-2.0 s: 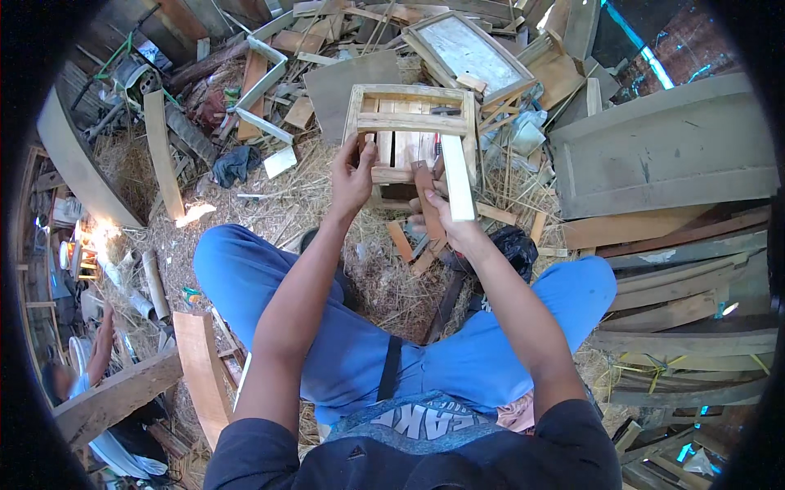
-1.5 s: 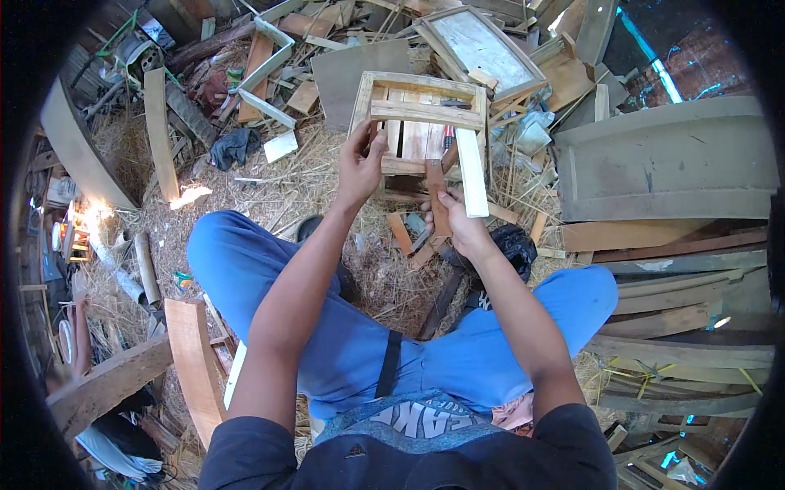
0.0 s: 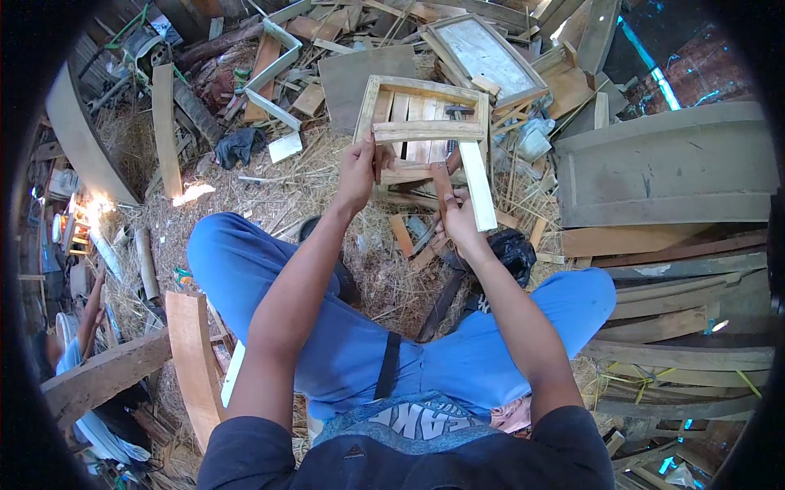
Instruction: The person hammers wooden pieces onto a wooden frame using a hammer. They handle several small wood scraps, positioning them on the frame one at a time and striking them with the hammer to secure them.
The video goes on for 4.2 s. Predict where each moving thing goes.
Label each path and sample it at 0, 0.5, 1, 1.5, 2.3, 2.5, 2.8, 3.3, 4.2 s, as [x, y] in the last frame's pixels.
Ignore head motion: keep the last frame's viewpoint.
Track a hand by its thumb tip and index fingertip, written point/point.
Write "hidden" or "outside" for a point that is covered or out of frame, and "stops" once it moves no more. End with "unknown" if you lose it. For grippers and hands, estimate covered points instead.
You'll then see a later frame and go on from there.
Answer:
small wooden frame with a pale slat: [426, 145] [438, 115] [443, 124] [427, 131] [442, 130] [448, 138] [454, 142] [455, 143] [448, 143]
reddish-brown wooden slat: [444, 197] [464, 169] [463, 168] [477, 159] [447, 191] [447, 190] [444, 172] [432, 142] [428, 151]
left hand: [367, 131]/[389, 152] [408, 127]/[418, 125] [439, 148]/[445, 141] [396, 129]/[394, 110] [411, 144]/[411, 126] [413, 152]/[413, 133] [417, 160]/[418, 142] [420, 159]/[421, 148] [413, 160]/[415, 148]
right hand: [446, 189]/[442, 192] [439, 177]/[449, 167] [438, 180]/[447, 170] [459, 170]/[466, 154] [448, 184]/[438, 176] [447, 183]/[447, 169] [441, 175]/[454, 151] [430, 149]/[435, 136] [427, 157]/[437, 156]

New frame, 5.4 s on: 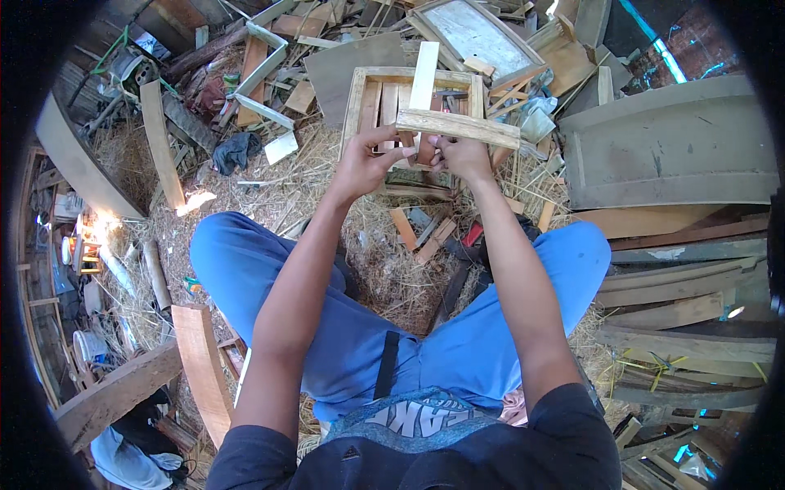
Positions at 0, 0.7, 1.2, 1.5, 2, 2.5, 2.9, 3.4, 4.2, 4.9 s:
left hand: [410, 150]/[411, 136] [412, 147]/[410, 141] [411, 151]/[411, 134] [414, 152]/[413, 140] [412, 153]/[409, 150] [412, 158]/[411, 139] [413, 159]/[413, 139] [393, 148]/[402, 138] [426, 137]/[425, 146] [419, 138]/[421, 144]
right hand: [432, 136]/[433, 132] [431, 145]/[430, 133] [431, 145]/[430, 138] [432, 146]/[433, 136] [429, 146]/[435, 139] [427, 153]/[429, 141] [423, 156]/[429, 146] [421, 152]/[424, 138] [423, 156]/[431, 139] [428, 148]/[440, 119]

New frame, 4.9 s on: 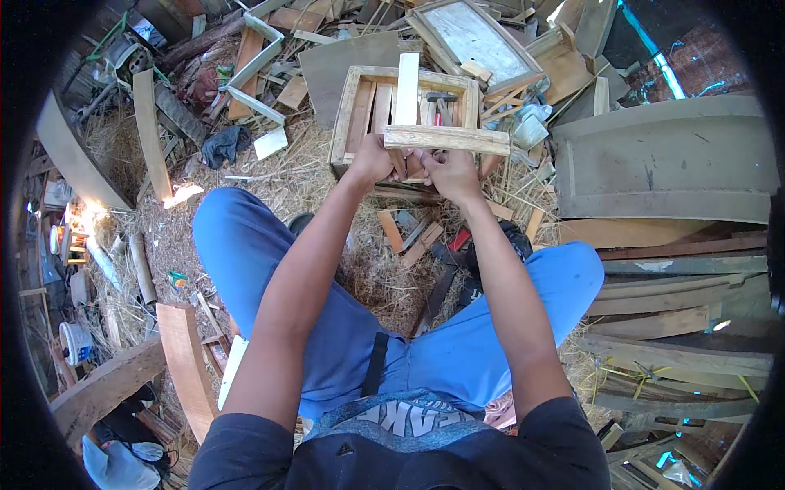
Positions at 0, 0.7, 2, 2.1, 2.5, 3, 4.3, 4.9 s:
small wooden frame with a pale slat: [445, 145] [446, 153] [442, 144] [442, 146] [443, 142] [445, 136] [471, 125] [462, 101]
reddish-brown wooden slat: [413, 158] [415, 167] [412, 160] [413, 161] [412, 155] [411, 148] [387, 124] [335, 123]
left hand: [411, 141]/[412, 147] [409, 158]/[409, 151] [410, 142]/[409, 149] [411, 143]/[412, 150] [411, 137]/[410, 146] [413, 134]/[408, 152] [385, 109]/[384, 111] [337, 103]/[330, 113]
right hand: [419, 152]/[433, 123] [435, 176]/[430, 142] [435, 177]/[431, 157] [434, 177]/[432, 158] [436, 176]/[431, 155] [434, 175]/[432, 155] [435, 169]/[428, 147] [439, 146]/[430, 131]

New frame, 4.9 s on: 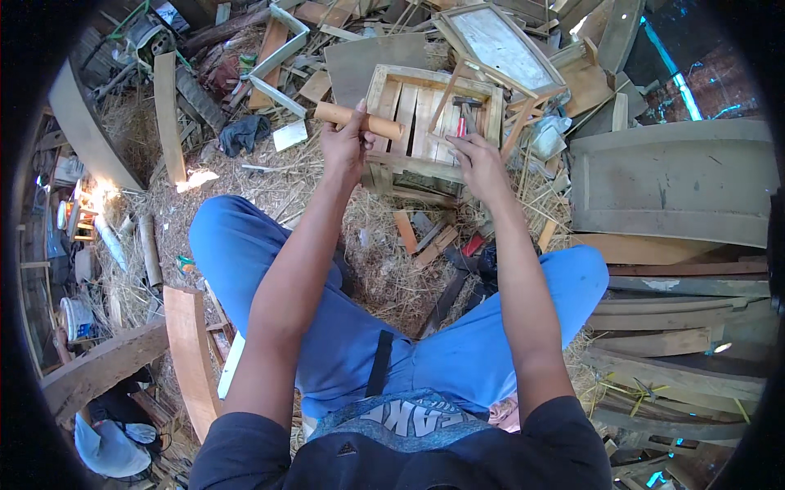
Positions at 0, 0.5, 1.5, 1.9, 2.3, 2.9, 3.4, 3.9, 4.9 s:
small wooden frame with a pale slat: [485, 108] [459, 112] [463, 102] stops
reddish-brown wooden slat: [359, 120] [371, 127] [423, 152] [456, 150] [471, 152] [463, 151] [473, 156] [470, 162] [461, 160]
long-handled hammer: [470, 126] [470, 126] [542, 162] [573, 223] [512, 230] [502, 225] [530, 222] [513, 225] [523, 224]
left hand: [362, 100]/[355, 110] [360, 111]/[367, 117] [427, 142]/[426, 143] [463, 150]/[460, 144] [481, 155]/[476, 143] [468, 155]/[463, 150] [475, 157]/[472, 153] [471, 164]/[470, 159] [462, 161]/[464, 153]
right hand: [460, 150]/[452, 135] [454, 149]/[448, 141] [526, 168]/[523, 176] [535, 238]/[531, 238] [503, 266]/[491, 282] [494, 263]/[491, 269] [512, 258]/[504, 268] [502, 264]/[497, 273] [505, 260]/[499, 270]

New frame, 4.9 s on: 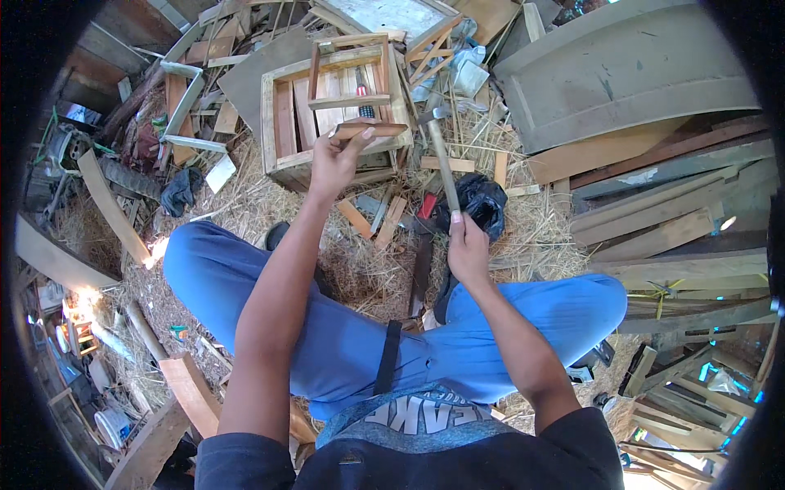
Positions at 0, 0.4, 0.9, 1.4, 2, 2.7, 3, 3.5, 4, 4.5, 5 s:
long-handled hammer: [445, 169] [439, 173] [459, 168] [434, 178] [441, 174] [440, 172] [462, 156] [473, 156] [452, 170] [448, 167] [464, 178]
left hand: [370, 131]/[371, 121] [367, 135]/[369, 123] [365, 133]/[370, 122] [366, 137]/[370, 125] [368, 132]/[371, 121] [364, 134]/[367, 122] [366, 134]/[369, 123] [365, 133]/[369, 122] [364, 133]/[366, 121] [355, 121]/[358, 117] [360, 117]/[359, 119]
right hand: [457, 211]/[456, 223] [449, 215]/[448, 224] [456, 212]/[452, 220] [449, 214]/[450, 227] [453, 209]/[454, 224] [455, 209]/[457, 226] [467, 206]/[462, 223] [473, 204]/[467, 210] [461, 209]/[461, 220] [462, 206]/[461, 222] [464, 211]/[450, 235]

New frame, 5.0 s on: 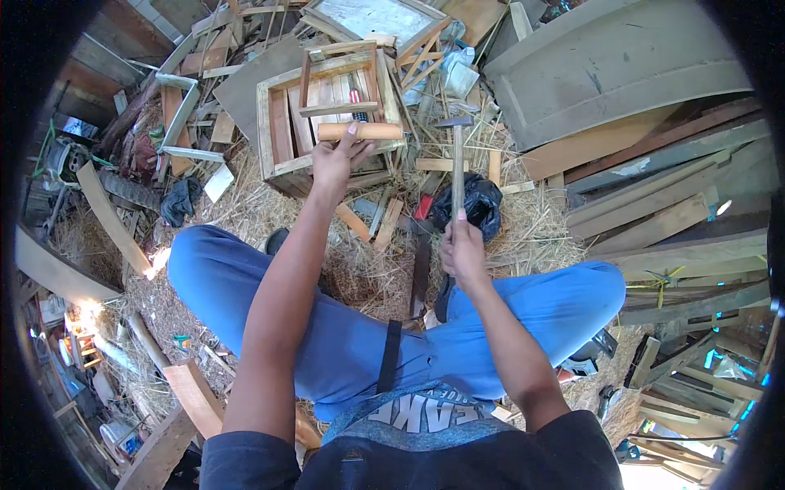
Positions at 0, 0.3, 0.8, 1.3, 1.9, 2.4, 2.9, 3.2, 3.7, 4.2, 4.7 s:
long-handled hammer: [457, 178] [449, 191] [435, 195] [417, 191] [439, 192] [434, 191] [425, 198] [425, 205] [416, 198] [444, 179] [436, 186]
left hand: [354, 122]/[353, 125] [354, 122]/[359, 126] [352, 123]/[358, 128] [349, 124]/[354, 129] [350, 123]/[355, 128] [349, 122]/[355, 127] [346, 123]/[352, 127] [346, 124]/[352, 129] [353, 123]/[344, 120] [349, 137]/[332, 129] [369, 150]/[362, 130]
right hand: [459, 210]/[446, 235] [459, 209]/[442, 234] [446, 211]/[432, 237] [438, 208]/[424, 236] [447, 204]/[431, 230] [442, 207]/[427, 233] [439, 211]/[422, 238] [434, 219]/[419, 246] [426, 214]/[411, 241] [431, 204]/[426, 199] [440, 215]/[439, 191]

